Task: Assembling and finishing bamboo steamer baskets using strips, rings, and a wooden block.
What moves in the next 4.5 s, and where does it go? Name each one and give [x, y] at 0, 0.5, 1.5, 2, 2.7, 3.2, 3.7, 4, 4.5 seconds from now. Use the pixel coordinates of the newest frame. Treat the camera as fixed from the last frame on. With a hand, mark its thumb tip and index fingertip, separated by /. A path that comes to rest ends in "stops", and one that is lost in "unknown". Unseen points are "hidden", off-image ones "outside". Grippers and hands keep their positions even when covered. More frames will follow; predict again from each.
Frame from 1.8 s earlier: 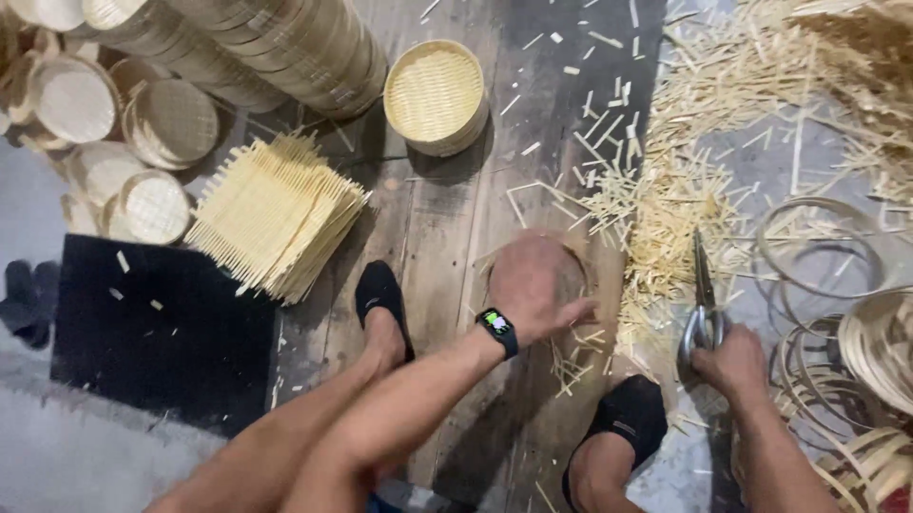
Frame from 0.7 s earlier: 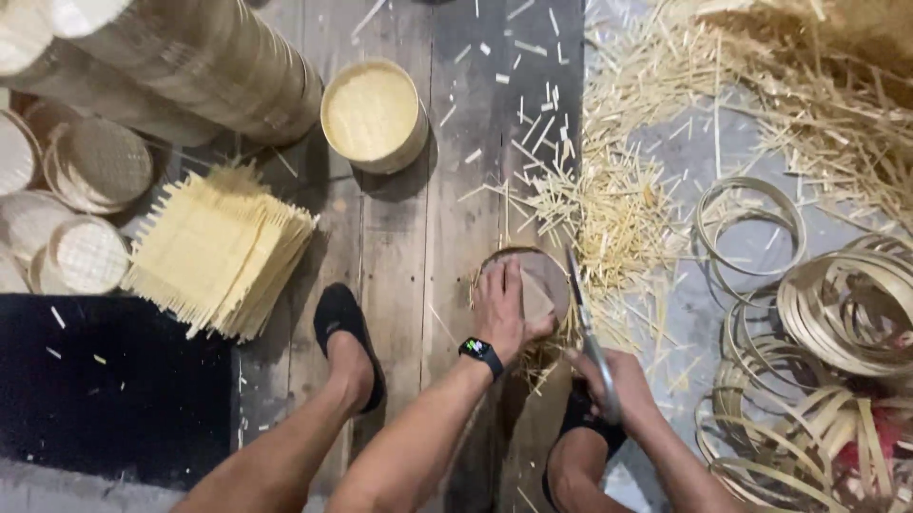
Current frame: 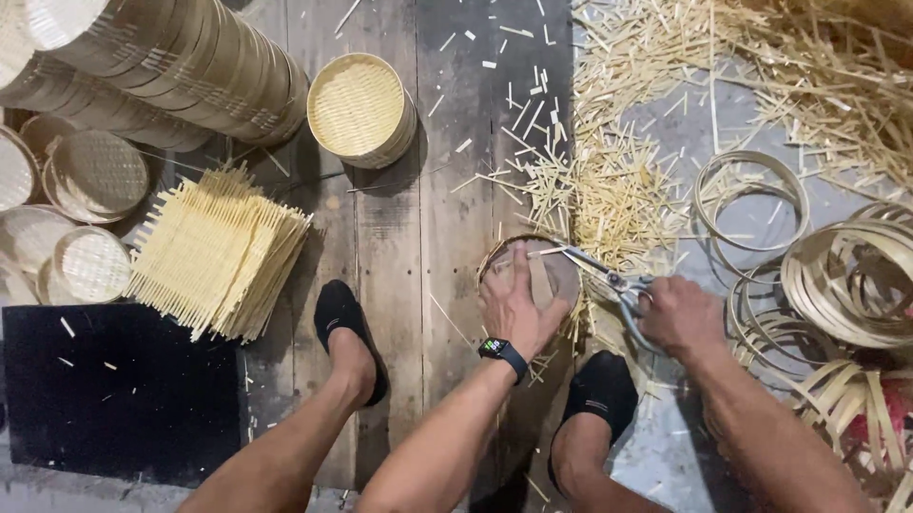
large metal scissors: [616, 282] [623, 271] [612, 269] [607, 268] [624, 270] [620, 272] [611, 268] [617, 269] [648, 257]
round wooden mold with block handle: [529, 278] [536, 275] [543, 282] [544, 289] [535, 280] [540, 283] [538, 292] [534, 292] [537, 311]
round woven bamboo tray: [528, 275] [533, 271] [541, 280] [542, 286] [534, 277] [539, 281] [537, 292] [533, 292] [537, 311]
left hand: [565, 304]/[516, 243] [551, 299]/[506, 245] [568, 308]/[553, 248] [562, 310]/[531, 247] [559, 321]/[556, 250] [555, 313]/[527, 252] [541, 321]/[547, 265] [528, 316]/[549, 270] [529, 254]/[516, 251]
right hand: [636, 307]/[658, 301] [642, 305]/[663, 287] [624, 293]/[656, 272] [623, 294]/[655, 274] [643, 296]/[670, 282] [630, 301]/[664, 282] [626, 290]/[654, 271] [638, 288]/[659, 278] [637, 307]/[669, 277]

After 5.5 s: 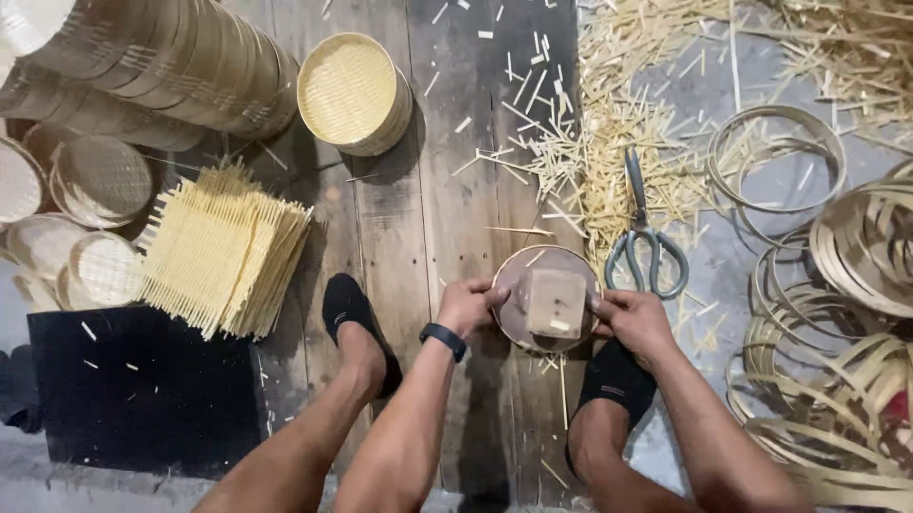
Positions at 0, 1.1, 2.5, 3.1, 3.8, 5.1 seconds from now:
round wooden mold with block handle: [548, 299] [563, 291] [658, 307] [653, 309] [550, 276] hidden
round woven bamboo tray: [546, 299] [542, 263] [462, 177] [350, 86] [354, 79] [354, 79]
woven bamboo mat: [213, 248] [213, 248] [213, 248] [213, 248] [209, 237] [533, 288]
left hand: [503, 287]/[500, 279] [532, 285]/[529, 270] [435, 235]/[452, 220] [359, 144]/[365, 115] [284, 233]/[252, 212] [483, 289]/[472, 286]
right hand: [592, 297]/[588, 298] [560, 305]/[598, 278] [689, 310]/[666, 292] [677, 313]/[663, 288] [576, 284]/[573, 289] [585, 295]/[588, 282]

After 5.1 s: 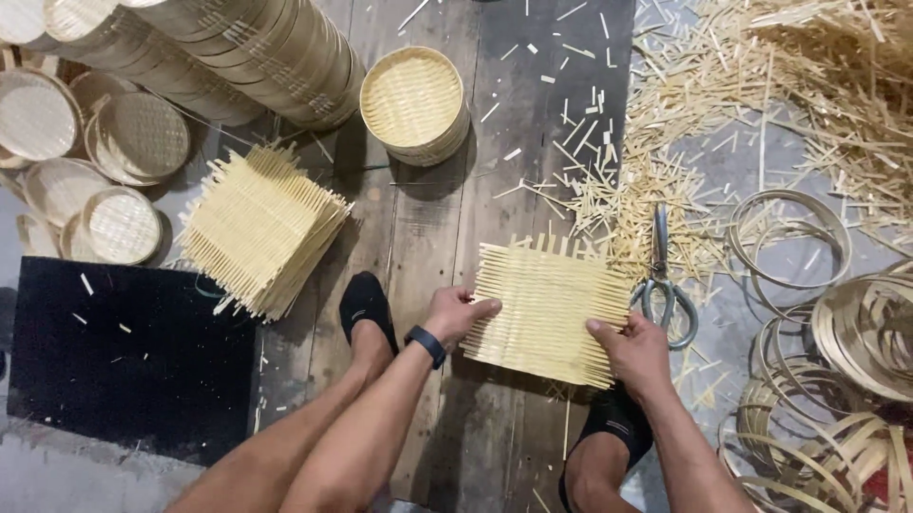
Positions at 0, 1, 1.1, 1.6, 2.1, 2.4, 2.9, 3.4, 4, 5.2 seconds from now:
woven bamboo mat: [545, 312] [533, 296] [531, 284] [540, 294] [542, 286] stops
thin bamboo ring: [790, 238] [790, 238] [790, 238] [790, 238] [789, 225] [807, 231] [662, 290] [628, 373] [589, 317] [549, 296]
left hand: [497, 305]/[484, 301] [525, 343]/[522, 347] [524, 345]/[527, 349] [522, 350]/[525, 349] [597, 408]/[592, 402] [620, 295]/[608, 288] [572, 232]/[592, 237] [595, 228]/[599, 306] [534, 246]/[536, 271] [499, 283]/[491, 278]
right hand: [592, 325]/[594, 315] [578, 302]/[588, 297] [580, 297]/[589, 292] [702, 266]/[716, 259] [797, 281]/[783, 260] [809, 301]/[784, 279] [746, 286]/[761, 250] [609, 306]/[611, 288] [670, 278]/[645, 301] [604, 290]/[613, 284]

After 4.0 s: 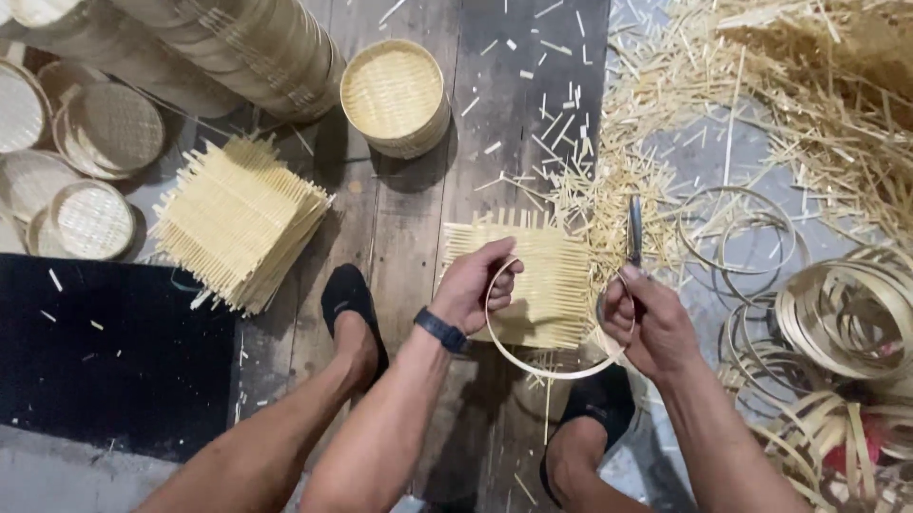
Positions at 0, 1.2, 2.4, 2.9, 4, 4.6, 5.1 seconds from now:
large metal scissors: [635, 251] [635, 251] [635, 251] [635, 251] [635, 251] [635, 251] [647, 293]
round wooden mold with block handle: hidden hidden hidden hidden hidden [524, 294] [540, 276]
woven bamboo mat: [519, 282] [519, 282] [519, 282] [526, 297] [516, 293] [530, 307] [552, 274]
thin bamboo ring: [559, 311] [522, 291] [522, 298] [529, 305] [517, 298] hidden hidden
left hand: [508, 242]/[509, 267] [472, 280]/[465, 275] [475, 282]/[469, 281] [517, 263]/[515, 253] [517, 244]/[510, 254] [513, 320]/[535, 317] [560, 304]/[544, 250]
right hand: [634, 275]/[611, 296] [573, 286]/[582, 281] [573, 290]/[581, 287] [528, 340]/[527, 361] [538, 246]/[536, 255] [658, 358]/[667, 349] [633, 337]/[657, 312]

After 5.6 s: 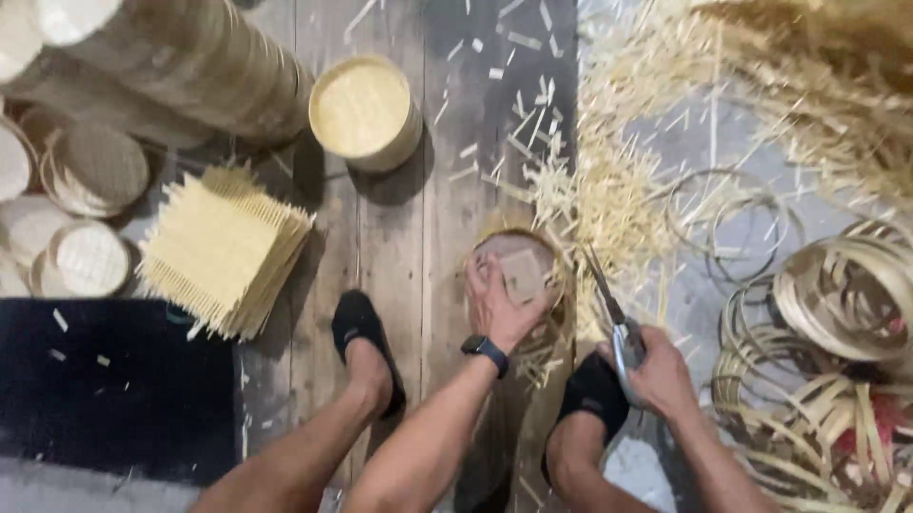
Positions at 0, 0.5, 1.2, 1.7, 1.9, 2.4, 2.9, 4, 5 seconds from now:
large metal scissors: [621, 325] [602, 287] [589, 276] [597, 288] [603, 280] [596, 271] [609, 278] [586, 282] [587, 290]
round wooden mold with block handle: [514, 275] [516, 280] [518, 278] [518, 277] [522, 276] [531, 279] [525, 280] [518, 288] [522, 300]
woven bamboo mat: [514, 271] [517, 276] [518, 275] [518, 274] [522, 273] [531, 278] [523, 279] [516, 286] [520, 296]
left hand: [549, 297]/[492, 254] [559, 298]/[512, 259] [549, 305]/[523, 256] [551, 300]/[522, 254] [550, 303]/[525, 256] [543, 321]/[541, 258] [538, 310]/[514, 240] [525, 318]/[497, 247] [517, 328]/[525, 265]
right hand: [603, 352]/[632, 344] [625, 316]/[643, 303] [604, 302]/[630, 288] [611, 316]/[635, 307] [611, 306]/[642, 293] [610, 297]/[641, 283] [617, 303]/[646, 289] [616, 298]/[628, 287] [600, 315]/[634, 294]

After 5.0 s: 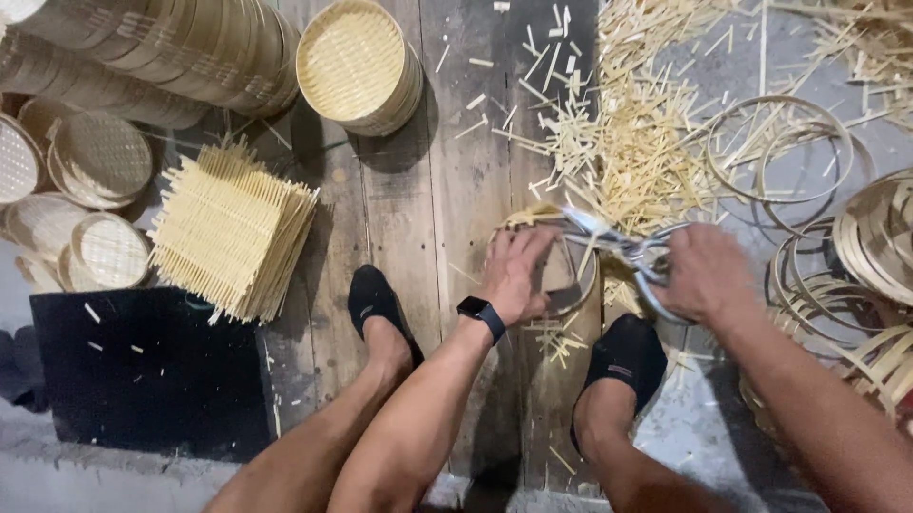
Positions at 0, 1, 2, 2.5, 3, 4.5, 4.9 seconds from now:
large metal scissors: [625, 248] [625, 246] [622, 247] [685, 223] [675, 230] stops
round wooden mold with block handle: [551, 266] [552, 267] [550, 268] [552, 270] [556, 292] [561, 279] [574, 275]
woven bamboo mat: [548, 262] [549, 266] [547, 268] [552, 270] [556, 289] [552, 265] [562, 243]
left hand: [546, 298]/[551, 228] [559, 305]/[538, 230] [567, 303]/[566, 231] [542, 241]/[515, 206] [570, 227]/[558, 225] [521, 296]/[514, 274] [523, 259]/[533, 253]
right hand: [641, 275]/[680, 248] [638, 276]/[672, 256] [647, 273]/[673, 253] [672, 265]/[728, 237] [601, 274]/[606, 278] [607, 298]/[608, 288] [549, 310]/[613, 251]

